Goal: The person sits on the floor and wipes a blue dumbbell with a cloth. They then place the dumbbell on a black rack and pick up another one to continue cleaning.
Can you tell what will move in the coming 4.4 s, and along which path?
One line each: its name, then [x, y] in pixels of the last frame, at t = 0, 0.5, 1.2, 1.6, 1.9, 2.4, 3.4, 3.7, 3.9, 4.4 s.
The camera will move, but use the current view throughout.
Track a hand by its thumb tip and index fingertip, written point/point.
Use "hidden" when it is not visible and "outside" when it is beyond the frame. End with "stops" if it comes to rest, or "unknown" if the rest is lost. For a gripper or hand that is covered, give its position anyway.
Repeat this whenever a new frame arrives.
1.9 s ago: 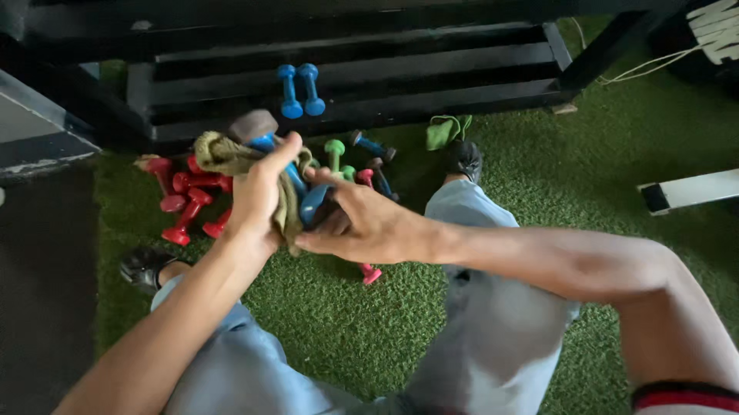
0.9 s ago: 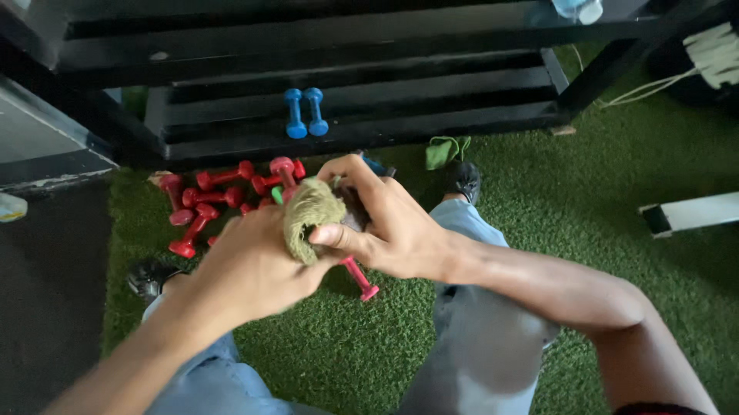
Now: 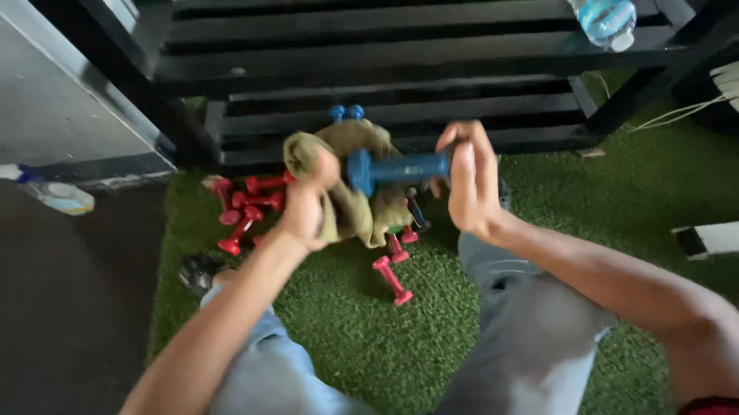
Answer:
olive green cloth: [344, 184] [306, 240] [322, 179] [321, 182] [318, 182] [316, 170] [358, 194] [336, 185] [336, 186] [341, 171]
blue dumbbell with peeling ends: [404, 169] [390, 218] [384, 187] [394, 182] [390, 173] [392, 170] [399, 181] [409, 194] [413, 202] [409, 175]
left hand: [366, 186]/[353, 153] [390, 246]/[362, 204] [355, 155]/[354, 159] [334, 149]/[371, 151] [352, 153]/[364, 163] [387, 179]/[367, 157] [404, 214]/[377, 158] [400, 210]/[385, 165] [385, 202]/[386, 170] [344, 169]/[343, 142]
right hand: [476, 152]/[441, 155] [455, 248]/[433, 198] [406, 188]/[415, 190] [424, 175]/[427, 179] [421, 163]/[426, 168] [421, 160]/[427, 168] [417, 160]/[414, 171] [428, 198]/[439, 197] [437, 214]/[444, 213] [430, 158]/[433, 168]

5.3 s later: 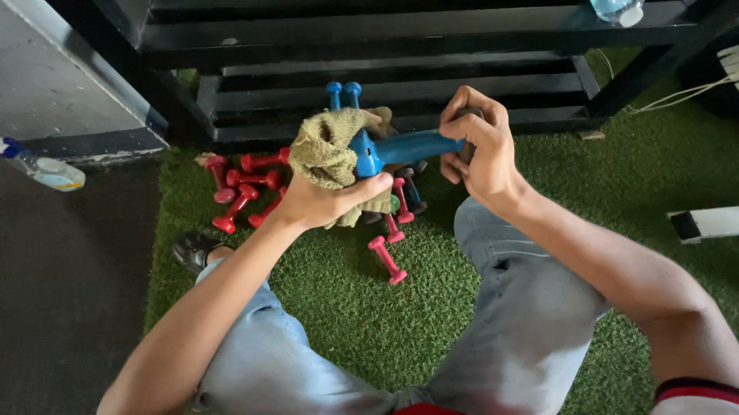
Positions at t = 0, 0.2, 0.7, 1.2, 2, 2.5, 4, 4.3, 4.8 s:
olive green cloth: [329, 156] [326, 158] [323, 153] [323, 143] [344, 181] [336, 177] [348, 198] [349, 189] [338, 172]
blue dumbbell with peeling ends: [410, 148] [403, 152] [392, 169] [386, 169] [345, 165] [364, 164] [378, 188] [379, 186] [390, 154]
left hand: [402, 186]/[390, 130] [383, 190]/[379, 144] [371, 179]/[366, 164] [372, 174]/[364, 196] [356, 138]/[348, 146] [389, 199]/[376, 183] [383, 177]/[397, 185] [392, 160]/[383, 170] [335, 134]/[355, 154]
right hand: [445, 134]/[446, 134] [438, 140]/[440, 138] [415, 146]/[413, 172] [395, 199]/[402, 213] [382, 184]/[375, 164] [364, 202]/[367, 150] [375, 146]/[374, 159] [373, 146]/[380, 151] [420, 123]/[405, 113]

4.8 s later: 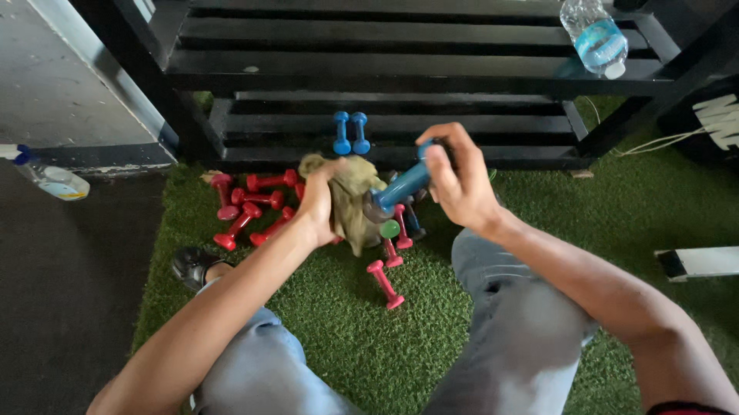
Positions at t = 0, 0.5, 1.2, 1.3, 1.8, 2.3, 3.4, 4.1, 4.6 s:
olive green cloth: [352, 198] [331, 181] [347, 189] [357, 196] [345, 190] [393, 258] [357, 187] [356, 172] [356, 193]
blue dumbbell with peeling ends: [404, 184] [393, 178] [394, 183] [397, 185] [390, 173] [420, 205] [437, 184] [415, 172] [402, 185]
left hand: [353, 164]/[367, 183] [363, 185]/[350, 178] [368, 200]/[371, 193] [373, 202]/[375, 200] [372, 190]/[362, 197] [407, 248]/[406, 245] [405, 183]/[392, 190] [349, 133]/[383, 127] [377, 158]/[387, 176]
right hand: [435, 158]/[419, 149] [420, 166]/[409, 147] [417, 147]/[397, 179] [412, 148]/[396, 181] [426, 137]/[416, 146] [397, 177]/[393, 205] [488, 166]/[461, 179] [454, 138]/[441, 153] [424, 164]/[423, 173]

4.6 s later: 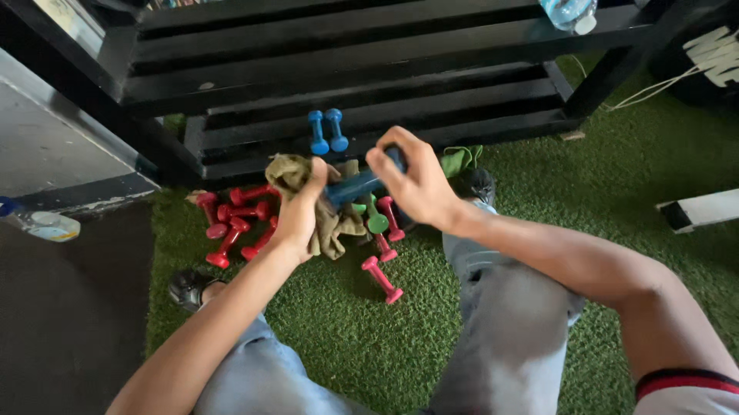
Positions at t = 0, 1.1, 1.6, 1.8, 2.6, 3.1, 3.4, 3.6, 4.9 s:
olive green cloth: [314, 198] [276, 195] [283, 196] [285, 199] [344, 245] [345, 240] [347, 249] [343, 236] [266, 271]
blue dumbbell with peeling ends: [358, 184] [352, 173] [351, 177] [351, 179] [381, 193] [378, 191] [378, 192] [378, 171] [332, 267]
left hand: [327, 161]/[345, 176] [326, 183]/[305, 190] [330, 188]/[306, 190] [334, 192]/[309, 194] [364, 246]/[371, 222] [354, 237]/[373, 217] [356, 237]/[373, 228] [358, 227]/[358, 222] [292, 246]/[258, 258]
right hand: [374, 159]/[376, 168] [373, 130]/[351, 154] [378, 130]/[355, 164] [366, 152]/[357, 170] [370, 162]/[371, 194] [368, 174]/[369, 194] [376, 178]/[378, 201] [378, 144]/[375, 171] [346, 273]/[345, 279]

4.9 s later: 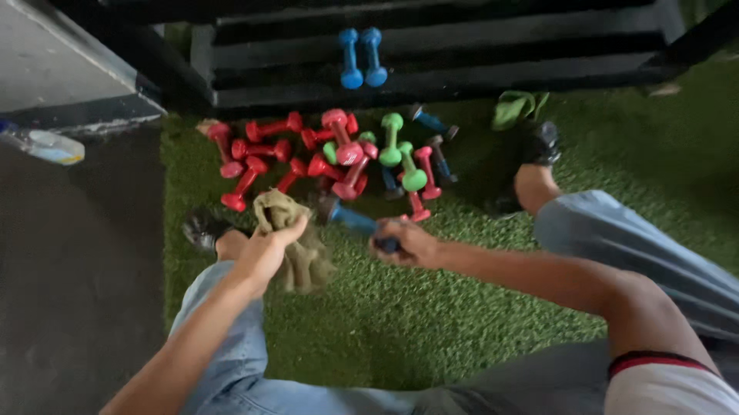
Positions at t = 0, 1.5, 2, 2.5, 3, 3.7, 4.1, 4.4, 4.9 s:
olive green cloth: [291, 239] [306, 279] [316, 282] [282, 285] [289, 288] [371, 358] [405, 395] [387, 373] [371, 255]
blue dumbbell with peeling ends: [358, 224] [391, 56] stops
left hand: [324, 216]/[281, 219] [290, 299]/[320, 263] [307, 301]/[330, 277] [288, 290]/[273, 264] [279, 329]/[282, 297] [338, 369]/[367, 330] [354, 402]/[389, 370] [347, 390]/[372, 362] [388, 271]/[383, 253]
right hand: [378, 239]/[376, 244] [374, 57]/[388, 62] [426, 208]/[425, 206] [440, 202]/[437, 204] [412, 236]/[416, 197] [423, 223]/[418, 224] [358, 203]/[385, 175] [378, 198]/[387, 177] [398, 243]/[381, 214]

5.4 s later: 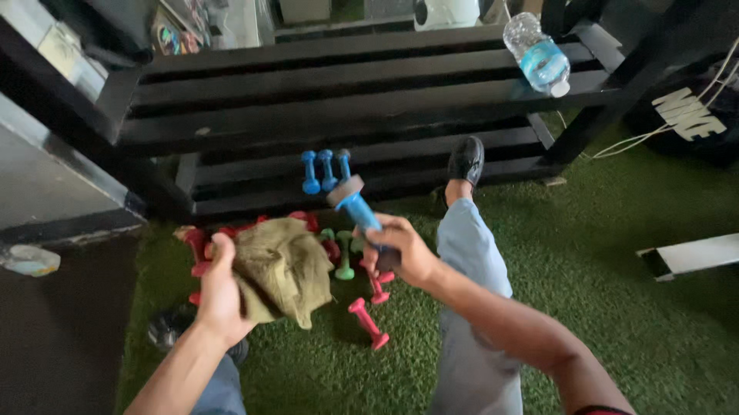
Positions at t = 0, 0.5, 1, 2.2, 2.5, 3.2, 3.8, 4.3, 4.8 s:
olive green cloth: [281, 271] [290, 266] [282, 261] [286, 271] [276, 258] [285, 268] [278, 260] [284, 242] [298, 250]
blue dumbbell with bare metal ends: [364, 218] [328, 264] [333, 269] [331, 287] [314, 271] [328, 284] [329, 278] [335, 259] [316, 257]
left hand: [226, 229]/[276, 236] [329, 268]/[316, 228] [325, 263]/[307, 244] [316, 268]/[304, 261] [307, 250]/[297, 248] [321, 259]/[305, 262] [316, 248]/[301, 251] [292, 250]/[309, 228] [316, 227]/[315, 229]
right hand: [368, 239]/[360, 241] [348, 281]/[329, 250] [328, 298]/[320, 268] [334, 297]/[327, 298] [327, 286]/[321, 276] [353, 310]/[338, 314] [333, 318]/[341, 305] [353, 299]/[343, 295] [312, 303]/[329, 270]

